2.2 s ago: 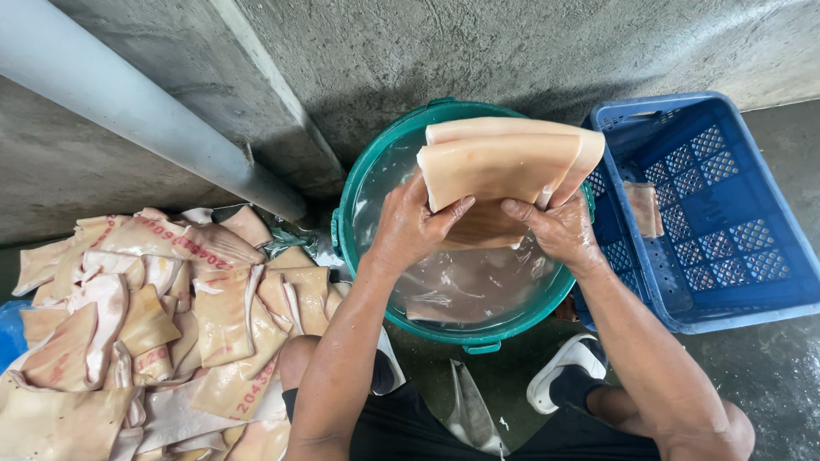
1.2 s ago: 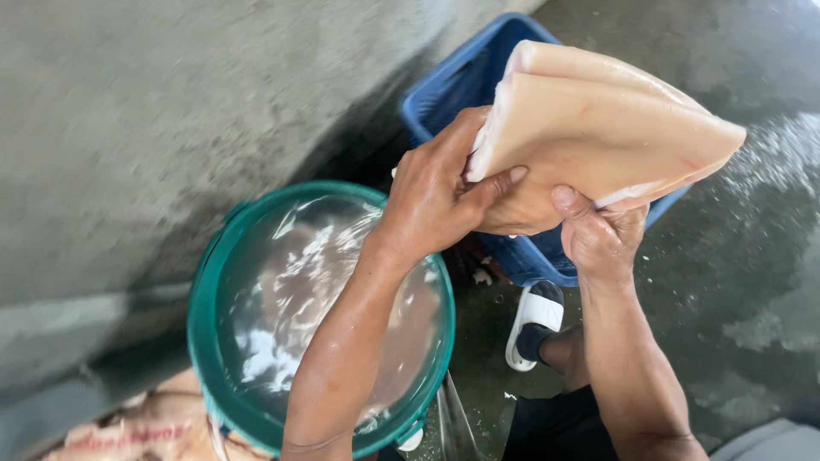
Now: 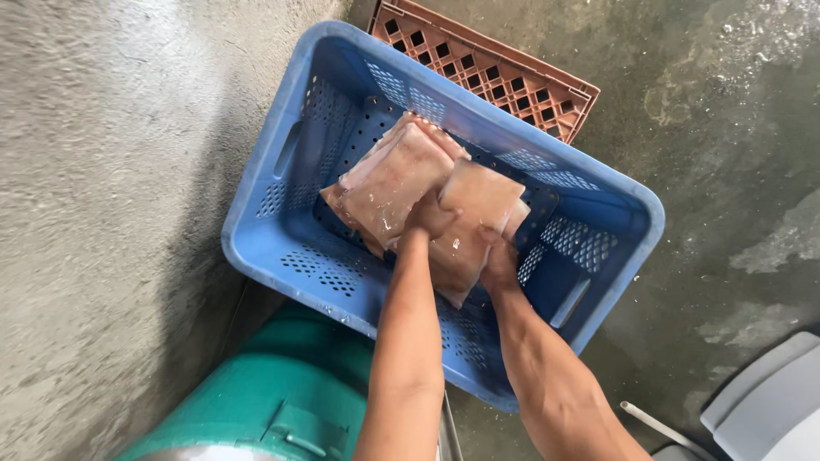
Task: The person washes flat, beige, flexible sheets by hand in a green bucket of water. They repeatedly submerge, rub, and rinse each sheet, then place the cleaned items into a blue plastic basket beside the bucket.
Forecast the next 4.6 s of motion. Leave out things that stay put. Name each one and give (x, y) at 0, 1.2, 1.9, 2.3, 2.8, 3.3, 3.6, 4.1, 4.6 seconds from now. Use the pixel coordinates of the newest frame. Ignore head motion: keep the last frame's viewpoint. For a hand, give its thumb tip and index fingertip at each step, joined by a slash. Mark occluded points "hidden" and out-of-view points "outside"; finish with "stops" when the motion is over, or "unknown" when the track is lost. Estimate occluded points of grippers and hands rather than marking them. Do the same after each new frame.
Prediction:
folded bunch of beige skin sheets: (471, 224) (459, 189) (410, 222) stops
left hand: (462, 210)/(443, 184) (453, 170)/(439, 134) (249, 357)/(210, 318) outside outside outside outside outside outside
right hand: (481, 231)/(487, 214) (456, 189)/(477, 192) (256, 369)/(248, 348) outside outside/(264, 459) outside outside outside outside

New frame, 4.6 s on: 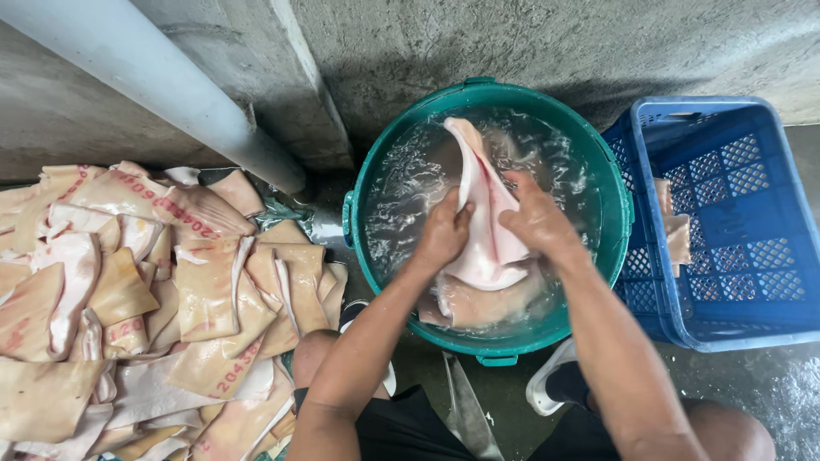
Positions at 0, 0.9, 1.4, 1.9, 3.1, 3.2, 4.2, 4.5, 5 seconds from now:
beige skin sheet with red stamp: (484, 218) (490, 225) (486, 219) (473, 212) (470, 220) (471, 214) (468, 221) (464, 213) (467, 211)
left hand: (473, 204)/(473, 190) (468, 228)/(433, 179) (465, 230)/(453, 197) (478, 204)/(467, 192) (474, 211)/(455, 159) (477, 219)/(458, 162) (445, 179)/(452, 194) (449, 186)/(448, 177) (449, 191)/(440, 178)
right hand: (506, 219)/(511, 178) (526, 137)/(515, 137) (482, 185)/(475, 166) (509, 157)/(507, 165) (487, 212)/(483, 182) (486, 204)/(484, 189) (470, 187)/(468, 171) (439, 223)/(435, 194) (441, 232)/(442, 200)

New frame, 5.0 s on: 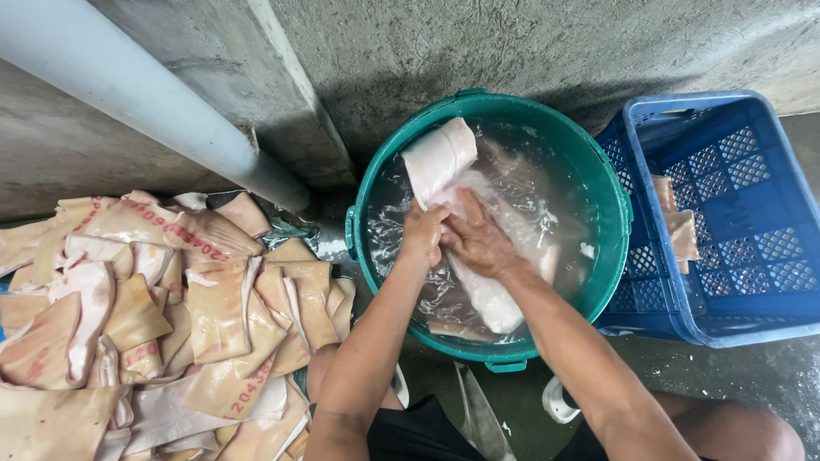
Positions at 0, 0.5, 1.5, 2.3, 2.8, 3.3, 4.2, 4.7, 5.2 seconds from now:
beige skin sheet with red stamp: (464, 220) (464, 215) (479, 234) (468, 222) (446, 234) (422, 214) stops
wide beige skin sheet: hidden hidden hidden hidden (541, 230) (536, 205) (470, 230) (472, 242) (467, 229)
left hand: (445, 202)/(436, 189) (447, 210)/(428, 188) (467, 200)/(453, 205) (448, 202)/(429, 189) (420, 197)/(387, 179) (503, 232)/(498, 211) (454, 227)/(457, 217) (459, 218)/(463, 207) (417, 184)/(454, 187)
right hand: (439, 242)/(439, 211) (469, 271)/(470, 242) (486, 192)/(472, 196) (498, 272)/(494, 265) (560, 191)/(555, 190) (522, 156)/(529, 146) (467, 192)/(472, 183) (468, 197)/(467, 195) (438, 236)/(462, 193)

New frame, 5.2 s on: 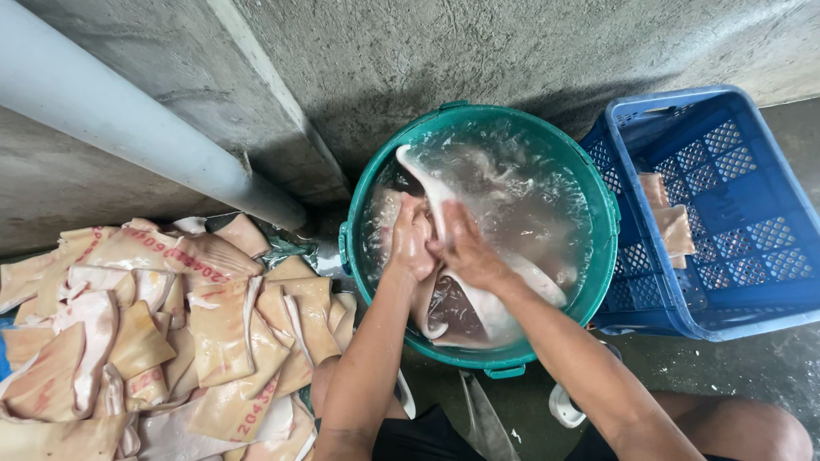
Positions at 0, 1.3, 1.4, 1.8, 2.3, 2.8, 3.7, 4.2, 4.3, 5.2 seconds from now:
wide beige skin sheet: (461, 237) (476, 189) (477, 191) (476, 185) (478, 181) (470, 176) (446, 185) (447, 185) (450, 186) (402, 216)
plain beige skin sheet: hidden hidden (484, 268) (484, 268) (474, 232) (479, 232) (453, 263) (446, 269) (451, 271) (475, 255)
left hand: (409, 195)/(446, 196) (450, 219)/(449, 208) (444, 220)/(446, 211) (454, 218)/(456, 217) (450, 208)/(452, 208) (446, 208)/(417, 201) (407, 220)/(421, 222) (413, 216)/(419, 209) (420, 215)/(434, 221) (451, 213)/(423, 201)
right hand: (433, 245)/(455, 202) (452, 260)/(451, 218) (454, 250)/(453, 212) (464, 232)/(486, 195) (452, 239)/(462, 203) (489, 221)/(500, 201) (453, 215)/(455, 207) (435, 232)/(439, 206) (432, 246)/(428, 220) (490, 216)/(480, 221)

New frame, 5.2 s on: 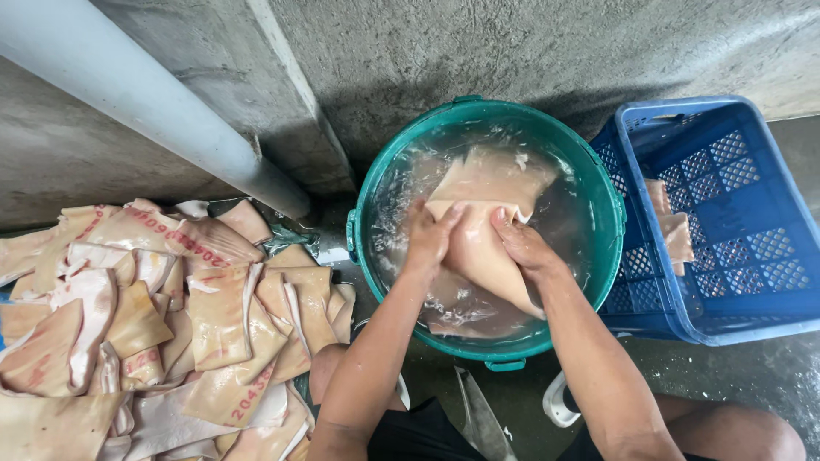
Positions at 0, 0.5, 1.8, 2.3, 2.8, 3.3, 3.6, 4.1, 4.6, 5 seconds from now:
beige skin sheet with red stamp: hidden hidden (476, 195) (503, 167) (499, 177) (490, 177) (489, 177) (491, 199) (503, 193) (582, 140)
wide beige skin sheet: (493, 179) (493, 179) (493, 179) (493, 179) (493, 179) (465, 201) (484, 203) (487, 209) (500, 200) (574, 153)
plain beige skin sheet: (484, 250) (487, 227) (466, 259) (478, 269) (477, 274) (477, 243) (481, 236) (482, 224) (499, 210) (576, 165)
left hand: (462, 208)/(433, 195) (471, 236)/(471, 217) (446, 245)/(446, 232) (455, 260)/(464, 243) (455, 258)/(463, 240) (441, 230)/(446, 209) (455, 227)/(456, 209) (452, 208)/(452, 193) (457, 204)/(449, 187) (499, 226)/(489, 148)
right hand: (499, 214)/(489, 219) (483, 242)/(481, 216) (467, 197)/(465, 181) (545, 155)/(550, 143) (465, 222)/(471, 180) (502, 194)/(532, 169) (510, 201)/(513, 189) (516, 202)/(507, 197) (494, 228)/(502, 195) (580, 193)/(595, 154)

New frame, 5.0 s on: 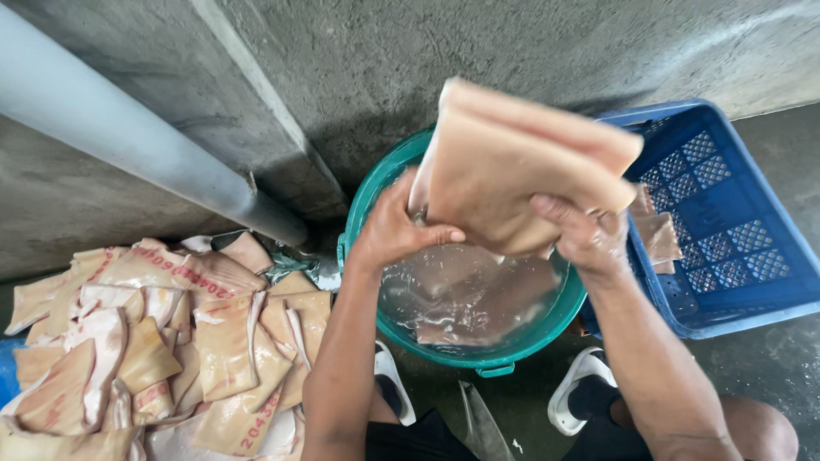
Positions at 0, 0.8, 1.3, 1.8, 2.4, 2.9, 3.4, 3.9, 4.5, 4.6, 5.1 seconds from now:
beige skin sheet with red stamp: (528, 154) (515, 192) (525, 193) (525, 191) (524, 193) (560, 201) outside (773, 316) (683, 340) (679, 340) (703, 338)
wide beige skin sheet: (520, 166) (516, 197) (527, 198) (530, 196) (535, 195) (584, 199) outside outside (718, 340) (713, 340) (744, 336)
plain beige skin sheet: (512, 179) (501, 213) (509, 212) (510, 210) (510, 210) (542, 217) (812, 256) (750, 314) (675, 341) (671, 341) (694, 340)
left hand: (464, 239)/(448, 168) (457, 241)/(447, 214) (459, 241)/(451, 215) (461, 238)/(453, 218) (468, 238)/(462, 201) (501, 231)/(492, 204) (737, 240)/(750, 200) (735, 299)/(750, 278) (680, 329)/(687, 311) (670, 327)/(683, 305) (704, 318)/(719, 297)
right hand: (532, 202)/(542, 165) (518, 239)/(525, 201) (526, 240)/(531, 213) (525, 236)/(530, 212) (530, 228)/(537, 202) (556, 241)/(559, 221) (791, 290)/outside (757, 329)/(796, 332) (685, 350)/(690, 358) (687, 349)/(693, 359) (697, 319)/(713, 329)

